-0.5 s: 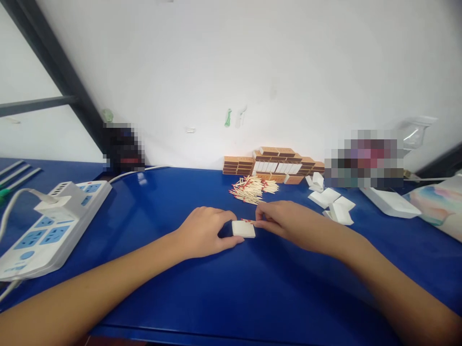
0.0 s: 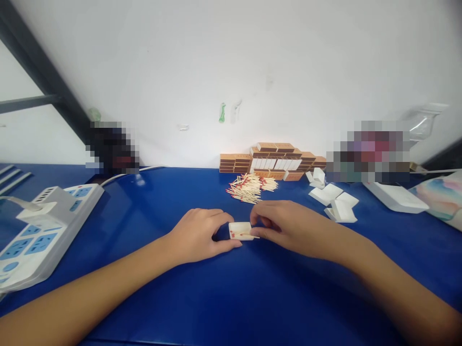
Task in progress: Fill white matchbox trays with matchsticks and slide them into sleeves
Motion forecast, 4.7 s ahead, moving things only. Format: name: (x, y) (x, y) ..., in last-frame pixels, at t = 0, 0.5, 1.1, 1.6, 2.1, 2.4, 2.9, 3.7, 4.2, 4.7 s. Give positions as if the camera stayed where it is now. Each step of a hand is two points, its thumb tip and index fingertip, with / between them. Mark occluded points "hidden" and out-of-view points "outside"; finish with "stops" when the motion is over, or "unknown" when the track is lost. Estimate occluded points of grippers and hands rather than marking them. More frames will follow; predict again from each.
small bunch of red-tipped matchsticks: hidden hidden hidden (265, 182) (241, 231) (238, 232) hidden hidden hidden hidden
left hand: (238, 244)/(234, 227) (236, 241)/(232, 227) (239, 241)/(238, 224) (235, 240)/(234, 225) (235, 240)/(231, 227) (238, 240)/(228, 230) (239, 242)/(225, 234) (241, 243)/(236, 227) stops
right hand: (253, 229)/(257, 230) (252, 235)/(264, 243) (256, 206)/(258, 210) (266, 188)/(262, 191) (248, 222)/(247, 227) (238, 235)/(235, 237) (240, 237)/(239, 242) (260, 195)/(262, 201) (267, 188)/(272, 189) (268, 188)/(274, 190)

